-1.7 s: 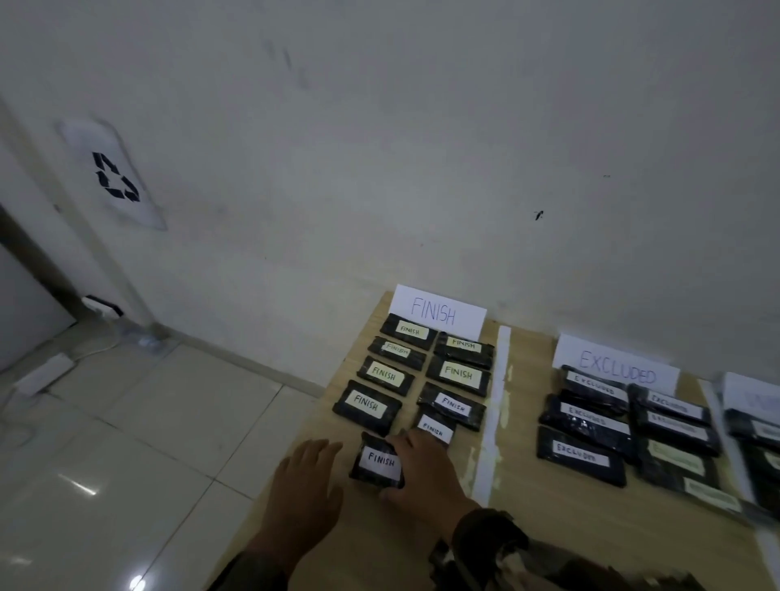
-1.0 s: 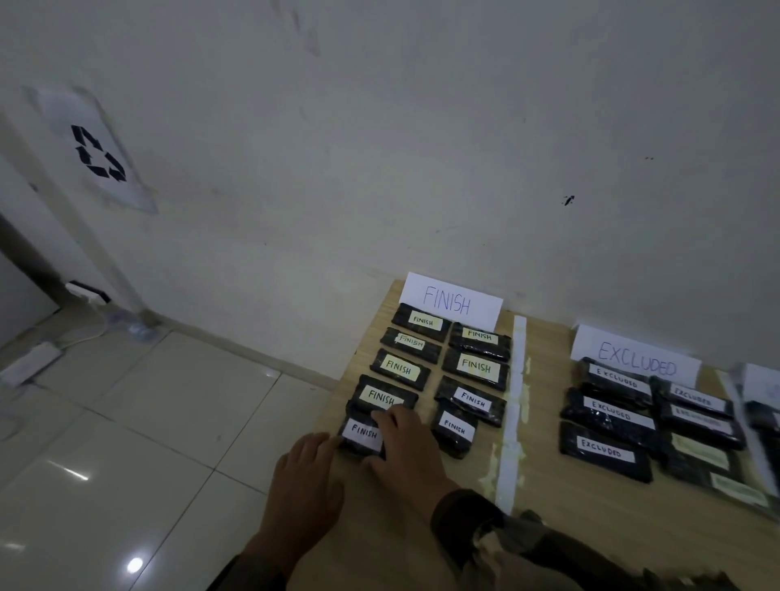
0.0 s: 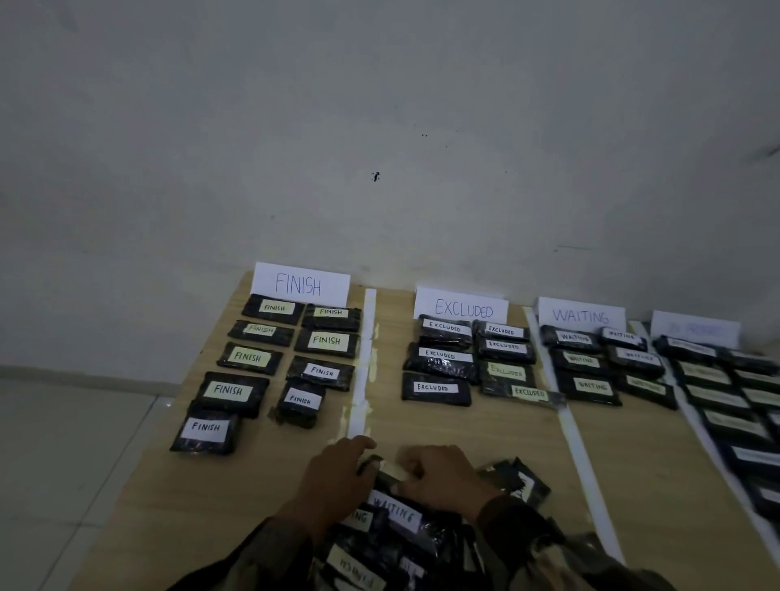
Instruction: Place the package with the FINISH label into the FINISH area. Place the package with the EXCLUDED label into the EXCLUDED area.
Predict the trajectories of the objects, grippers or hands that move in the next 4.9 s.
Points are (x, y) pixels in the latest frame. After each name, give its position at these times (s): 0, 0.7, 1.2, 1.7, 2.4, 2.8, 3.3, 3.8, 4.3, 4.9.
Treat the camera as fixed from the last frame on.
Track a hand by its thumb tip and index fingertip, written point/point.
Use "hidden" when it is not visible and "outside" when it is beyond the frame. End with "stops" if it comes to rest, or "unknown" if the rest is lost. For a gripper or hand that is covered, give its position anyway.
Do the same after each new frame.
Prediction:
black package with faint yellow EXCLUDED label: (390, 472) (404, 443) (441, 421) stops
small black package with yellow EXCLUDED label: hidden hidden hidden hidden (499, 481) (501, 471) (515, 462) (533, 445) (520, 416) (520, 413)
left hand: (380, 457)/(378, 438) (368, 433)/(374, 416) (404, 449)/(405, 414) (416, 453)/(417, 420) (486, 468)/(480, 440) (500, 462)/(501, 453) (496, 453)/(510, 450) (494, 448)/(494, 421) (494, 446)/(493, 422) (490, 441)/(486, 421)
right hand: (391, 487)/(399, 457) (416, 465)/(409, 420) (450, 441)/(451, 402) (456, 429)/(458, 396) (510, 495)/(491, 460) (525, 461)/(525, 472) (540, 485)/(528, 446) (552, 466)/(551, 430) (537, 429)/(541, 401) (540, 444)/(532, 429)

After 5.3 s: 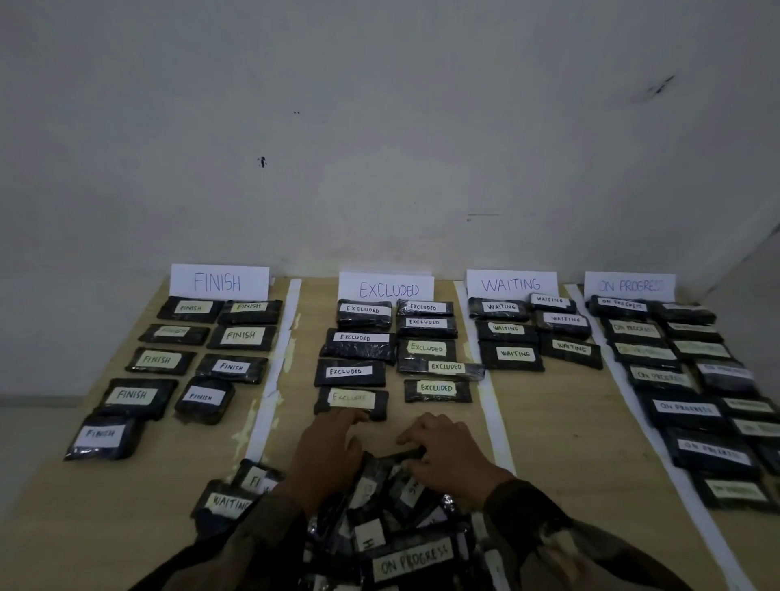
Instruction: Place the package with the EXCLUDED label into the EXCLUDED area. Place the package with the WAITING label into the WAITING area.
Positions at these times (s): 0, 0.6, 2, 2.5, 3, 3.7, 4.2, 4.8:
black package with pale yellow WAITING label: (412, 487) (410, 464) (544, 413) (574, 385) (573, 371) (581, 372) stops
left hand: (358, 433)/(366, 413) (387, 451)/(390, 419) (511, 435)/(510, 401) (549, 417)/(544, 382) (550, 419)/(540, 389) (473, 442)/(480, 413) (390, 461)/(408, 429) (403, 470)/(414, 450)
right hand: (405, 458)/(399, 435) (414, 451)/(405, 401) (558, 431)/(552, 390) (590, 395)/(578, 363) (596, 399)/(580, 372) (523, 447)/(512, 430) (456, 482)/(444, 472) (440, 473)/(444, 482)

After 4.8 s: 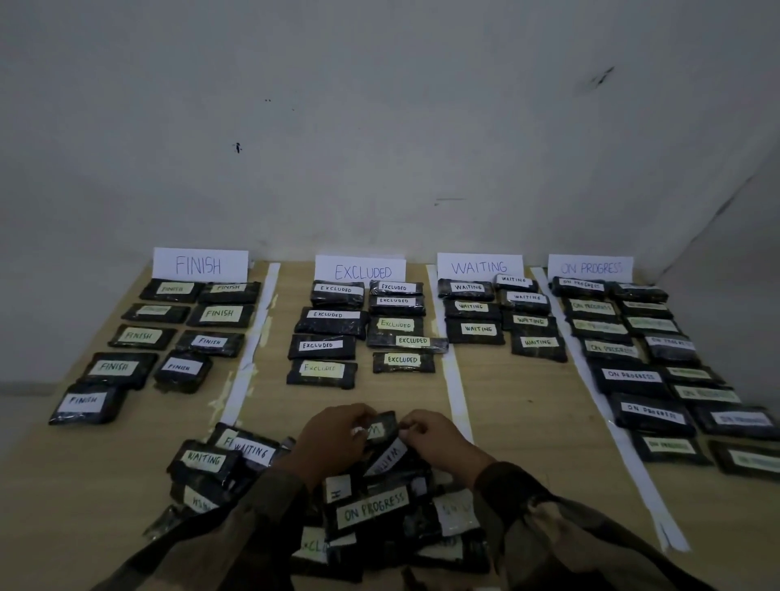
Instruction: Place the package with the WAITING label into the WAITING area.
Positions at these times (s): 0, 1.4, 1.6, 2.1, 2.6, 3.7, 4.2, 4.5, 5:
small black package with white WAITING label: (379, 429) (460, 390) (482, 380) (487, 363) (479, 356) (487, 356) stops
black package with green-lettered WAITING label: (364, 430) (364, 430) (364, 430) (364, 430) (364, 430) (371, 430) (375, 384) (382, 377) (449, 394)
left hand: (364, 427)/(376, 410) (438, 411)/(424, 383) (448, 402)/(445, 369) (468, 392)/(464, 362) (455, 411)/(457, 376) (353, 414)/(358, 390) (380, 384)/(371, 375) (376, 372)/(371, 372) (415, 410)/(401, 372)
right hand: (399, 430)/(402, 438) (465, 406)/(463, 369) (492, 392)/(487, 359) (500, 365)/(488, 341) (500, 374)/(490, 353) (391, 439)/(383, 407) (394, 394)/(384, 349) (374, 411)/(388, 364) (456, 416)/(459, 377)

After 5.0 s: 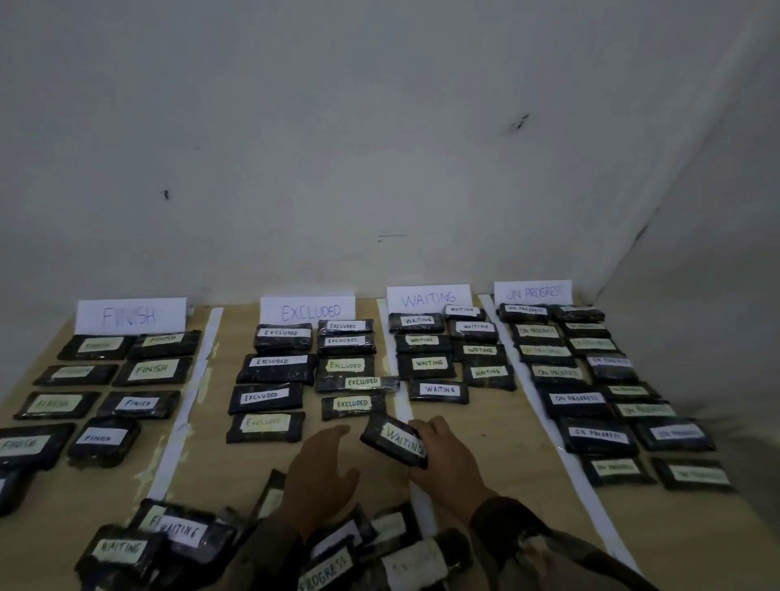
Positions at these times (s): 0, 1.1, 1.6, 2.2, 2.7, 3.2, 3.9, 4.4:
black package with green-lettered WAITING label: (397, 440) (503, 401) stops
long black package with faint WAITING label: (414, 565) (414, 565) (414, 565) (414, 565) (408, 552) (401, 481) (441, 443) (492, 433)
left hand: (362, 462)/(347, 420) (472, 440)/(462, 406) (444, 461)/(434, 427) (379, 492)/(377, 455) (407, 521)/(400, 483) (403, 484)/(392, 450) (410, 466)/(380, 431) (442, 458)/(432, 420)
right hand: (407, 462)/(408, 419) (521, 412)/(511, 383) (525, 435)/(512, 403) (418, 504)/(419, 481) (430, 560)/(416, 510) (425, 486)/(413, 423) (461, 468)/(454, 421) (520, 459)/(502, 421)

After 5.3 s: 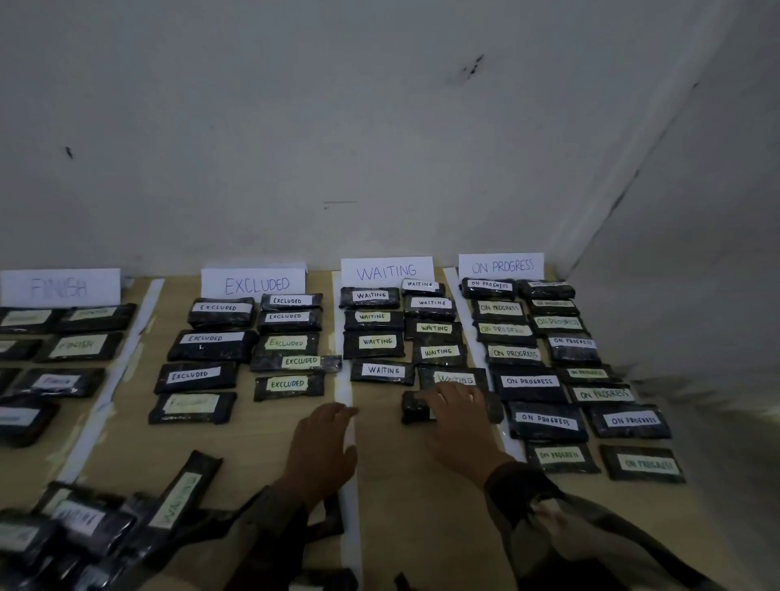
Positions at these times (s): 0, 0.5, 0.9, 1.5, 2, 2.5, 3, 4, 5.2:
black package with bold white WAITING label: hidden hidden (237, 538) (237, 519) (257, 496) (321, 445) (360, 400) (375, 434) (445, 436)
left hand: (357, 444)/(357, 406) (275, 476)/(280, 437) (240, 476)/(260, 449) (248, 513)/(258, 473) (257, 474)/(265, 464) (288, 442)/(291, 412) (312, 432)/(316, 400) (320, 440)/(325, 413) (377, 460)/(383, 427)
right hand: (432, 441)/(422, 407) (324, 505)/(324, 471) (273, 536)/(291, 489) (267, 491)/(275, 493) (274, 511)/(270, 467) (336, 454)/(341, 427) (373, 407)/(377, 383) (391, 456)/(397, 425) (462, 448)/(461, 416)

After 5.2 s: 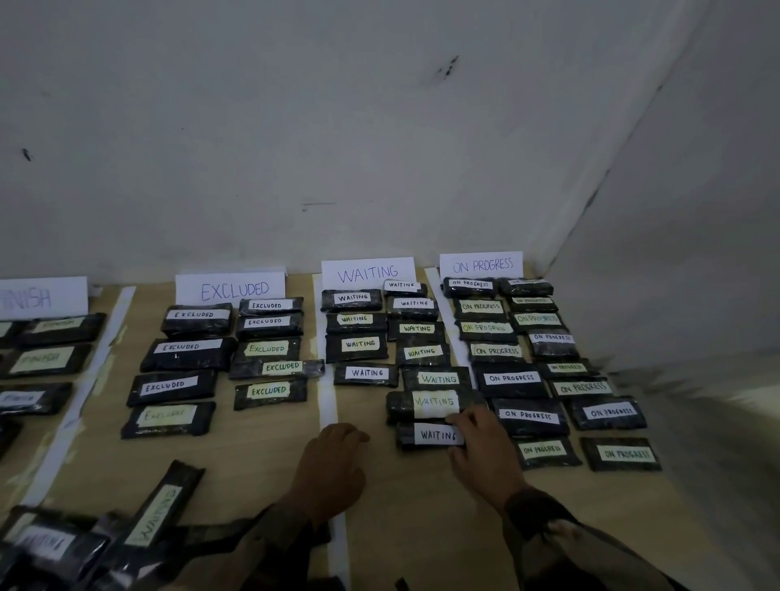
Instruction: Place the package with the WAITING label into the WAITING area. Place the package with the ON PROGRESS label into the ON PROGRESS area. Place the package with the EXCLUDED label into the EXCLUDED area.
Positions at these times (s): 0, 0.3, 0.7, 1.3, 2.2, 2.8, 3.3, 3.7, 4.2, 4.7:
black package with ON PROGRESS label: (229, 590) (229, 590) (229, 590) (226, 590) (322, 521) (526, 505) (549, 488) (551, 483) (560, 486) (560, 486)
left hand: (364, 463)/(368, 430) (338, 473)/(343, 439) (255, 503)/(271, 468) (208, 534)/(234, 500) (294, 514)/(296, 497) (462, 541)/(468, 503) (511, 557)/(501, 509) (504, 540)/(497, 489) (437, 578)/(423, 526) outside/(273, 587)
right hand: (448, 447)/(446, 415) (440, 473)/(431, 435) (335, 515)/(332, 503) outside/(247, 533) (325, 554)/(335, 507) (548, 537)/(539, 498) (563, 515)/(561, 477) (566, 507)/(565, 480) (481, 549)/(468, 529) outside/(319, 573)

